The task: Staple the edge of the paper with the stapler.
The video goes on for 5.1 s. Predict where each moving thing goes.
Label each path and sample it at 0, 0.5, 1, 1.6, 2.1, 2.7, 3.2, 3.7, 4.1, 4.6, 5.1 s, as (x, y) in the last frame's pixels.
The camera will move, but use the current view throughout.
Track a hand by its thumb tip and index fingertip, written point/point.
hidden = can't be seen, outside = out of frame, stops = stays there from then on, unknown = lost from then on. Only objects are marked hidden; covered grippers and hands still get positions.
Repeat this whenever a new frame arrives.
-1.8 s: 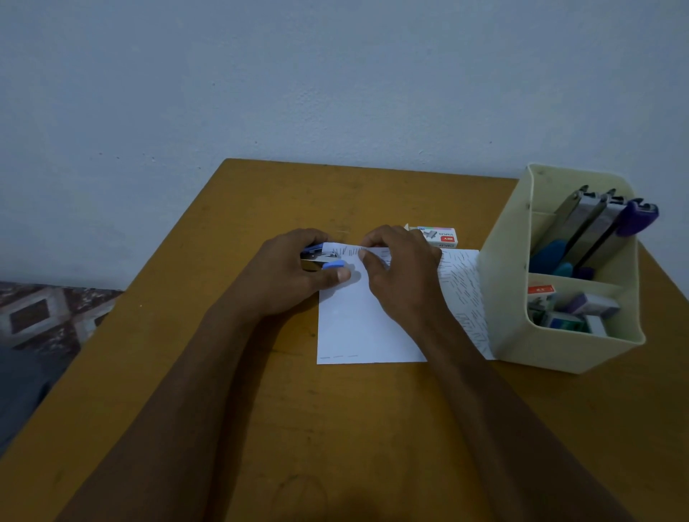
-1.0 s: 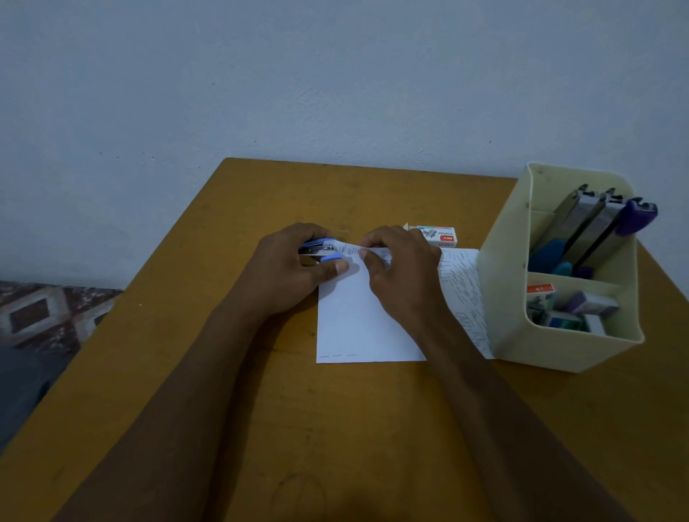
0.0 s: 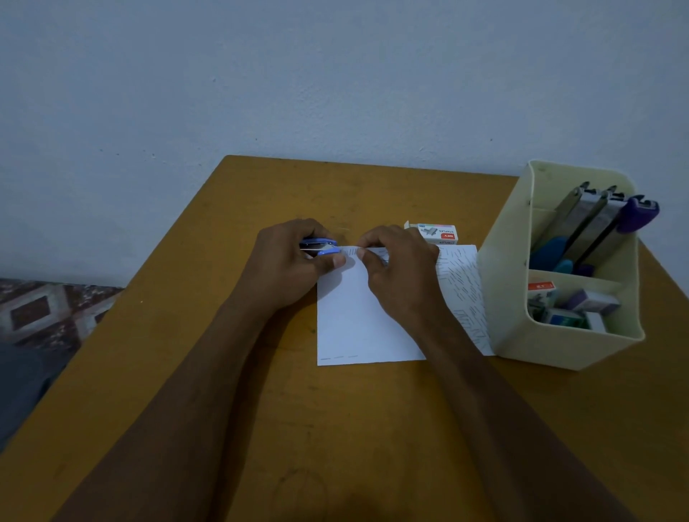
small lavender-blue stapler: (319, 246) (313, 252) (313, 247) (318, 247) (315, 251) (312, 248) (315, 249) (312, 252) (311, 249) (312, 248) (285, 225)
left hand: (346, 254)/(336, 241) (342, 264)/(335, 234) (342, 255)/(337, 234) (342, 252)/(335, 241) (343, 263)/(335, 237) (340, 256)/(335, 238) (340, 254)/(332, 246) (341, 263)/(331, 240) (339, 255)/(333, 240) (338, 255)/(331, 242) (313, 217)/(307, 208)

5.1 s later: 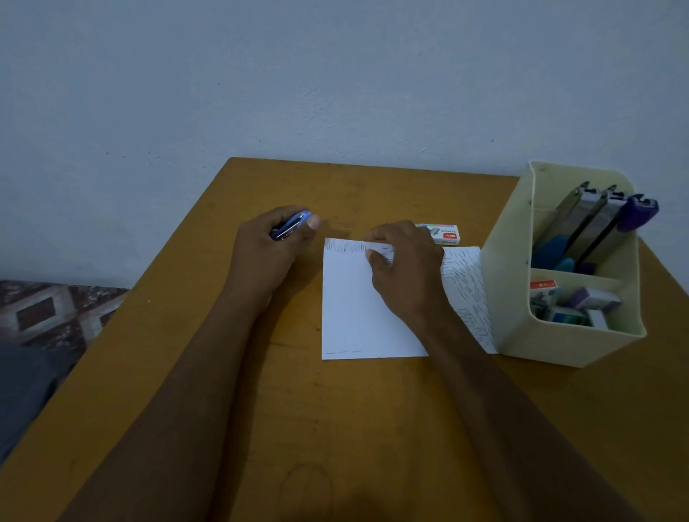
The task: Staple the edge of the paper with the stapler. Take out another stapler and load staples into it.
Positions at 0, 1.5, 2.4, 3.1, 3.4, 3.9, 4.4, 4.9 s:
small lavender-blue stapler: (290, 225) (574, 192) (552, 218) (546, 220) stops
bright blue and steel stapler: (562, 228) (562, 228) (562, 228) (590, 212) (611, 139) (431, 195) (396, 237) (395, 255)
left hand: (317, 217)/(311, 209) (553, 205)/(575, 163) (552, 219)/(555, 180) (612, 176)/(606, 163) (616, 81)/(607, 75) (390, 169)/(393, 179) (387, 243)/(388, 245) (381, 258)/(386, 261)
right hand: (368, 248)/(369, 234) (609, 204)/(605, 184) (572, 239)/(594, 178) (578, 239)/(603, 172) (579, 210)/(616, 133) (438, 207)/(453, 185) (402, 232)/(393, 228) (405, 254)/(400, 242)

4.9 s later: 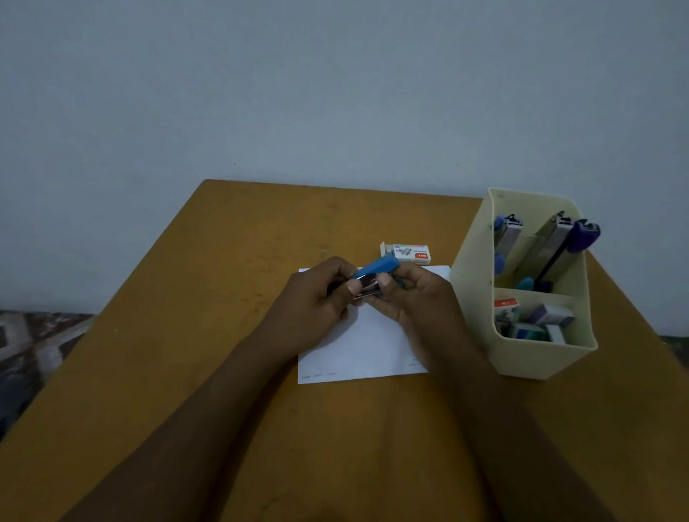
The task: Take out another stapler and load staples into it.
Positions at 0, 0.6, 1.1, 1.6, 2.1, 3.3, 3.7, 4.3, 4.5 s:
bright blue and steel stapler: (369, 277) (370, 279) (371, 279) (371, 283) (352, 271) (340, 295) (342, 317) stops
left hand: (356, 280)/(360, 282) (355, 278)/(360, 282) (357, 276)/(361, 289) (361, 276)/(364, 285) (342, 260)/(347, 251) (334, 280)/(351, 290) (353, 294)/(369, 306) (356, 284)/(365, 300) (359, 285)/(366, 302)
right hand: (379, 275)/(374, 264) (384, 276)/(380, 265) (386, 272)/(380, 273) (392, 273)/(384, 275) (392, 262)/(400, 256) (409, 259)/(411, 249) (394, 261)/(398, 249) (374, 272)/(375, 263) (374, 275)/(372, 273)

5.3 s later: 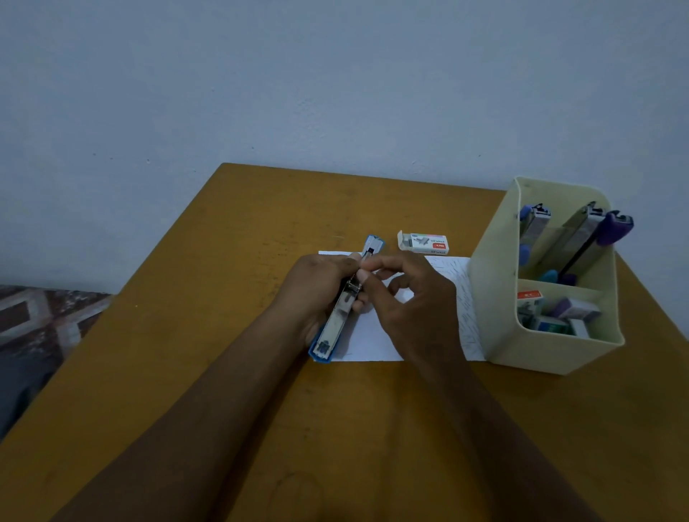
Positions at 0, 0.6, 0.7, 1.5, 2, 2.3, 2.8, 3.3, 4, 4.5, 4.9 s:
bright blue and steel stapler: (349, 296) (353, 289) (352, 288) (355, 282) (354, 283) (353, 283) (351, 284) (352, 284) (359, 281) (368, 275) (359, 282)
left hand: (360, 265)/(370, 272) (362, 247)/(378, 265) (360, 249)/(377, 264) (356, 242)/(374, 259) (355, 242)/(373, 266) (355, 242)/(374, 262) (352, 243)/(371, 263) (355, 243)/(374, 264) (365, 252)/(359, 259) (368, 264)/(365, 274) (362, 286)/(378, 256)
right hand: (363, 268)/(364, 259) (371, 265)/(370, 259) (363, 273)/(364, 261) (362, 273)/(379, 229) (365, 270)/(371, 243) (365, 272)/(364, 255) (366, 271)/(360, 256) (362, 272)/(372, 238) (356, 297)/(351, 296) (353, 300)/(354, 304) (372, 296)/(365, 292)

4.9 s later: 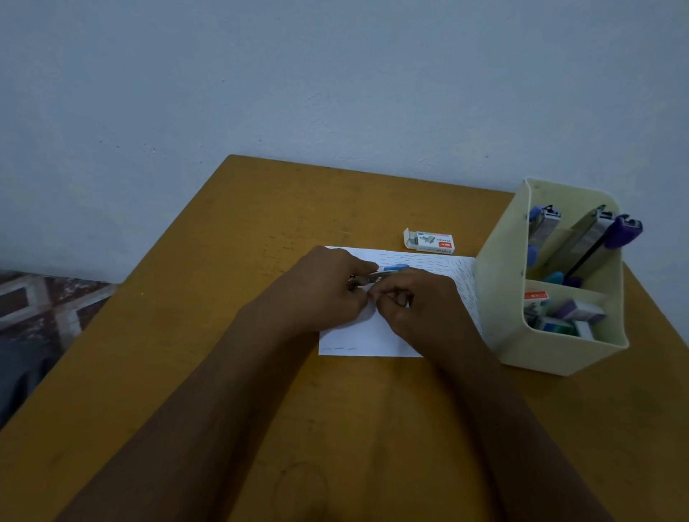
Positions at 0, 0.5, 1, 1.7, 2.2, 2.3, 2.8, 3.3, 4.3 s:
bright blue and steel stapler: (365, 278) (378, 273) (370, 270) (364, 265) (366, 272) (366, 270) (370, 265) (372, 267) (348, 242)
left hand: (368, 281)/(384, 252) (370, 270)/(389, 248) (373, 275)/(387, 261) (362, 260)/(357, 264) (370, 262)/(367, 273) (368, 260)/(364, 270) (369, 269)/(375, 253) (370, 274)/(376, 256) (346, 240)/(340, 238)
right hand: (377, 292)/(370, 288) (381, 284)/(388, 277) (387, 284)/(385, 270) (392, 276)/(386, 259) (374, 278)/(384, 263) (373, 281)/(383, 262) (389, 283)/(388, 265) (396, 283)/(390, 270) (378, 271)/(381, 264)

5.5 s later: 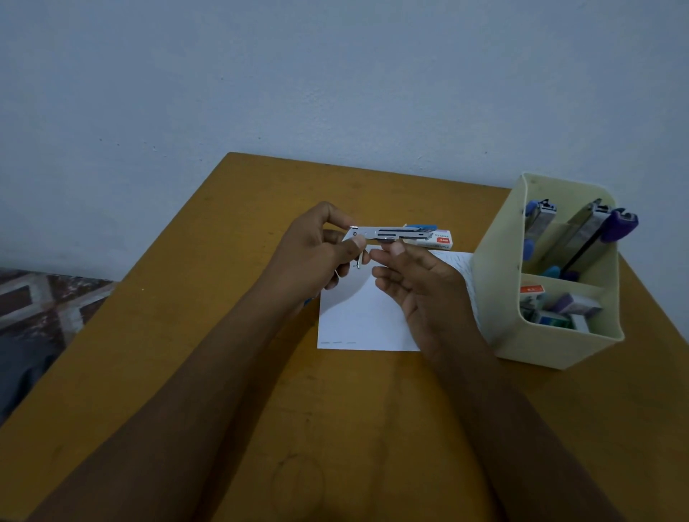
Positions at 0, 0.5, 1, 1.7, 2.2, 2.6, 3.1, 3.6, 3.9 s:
bright blue and steel stapler: (361, 236) (361, 240) (354, 242) (354, 277) (358, 270) (364, 265) (345, 263) (356, 267) (356, 267)
strip of staples: (385, 246) (384, 254) (395, 253) hidden hidden (333, 289) (333, 289) (364, 276) (476, 288)
left hand: (361, 235)/(354, 230) (364, 240)/(359, 237) (354, 238)/(346, 235) (366, 263)/(374, 269) (341, 225)/(348, 246) (331, 232)/(324, 226) (312, 237)/(321, 237) (330, 223)/(339, 227) (397, 224)/(409, 228)
right hand: (395, 243)/(382, 237) (391, 247)/(381, 243) (405, 254)/(403, 245) (393, 271)/(389, 250) (393, 273)/(389, 258) (396, 278)/(399, 262) (344, 295)/(332, 274) (360, 281)/(366, 277) (471, 300)/(490, 315)

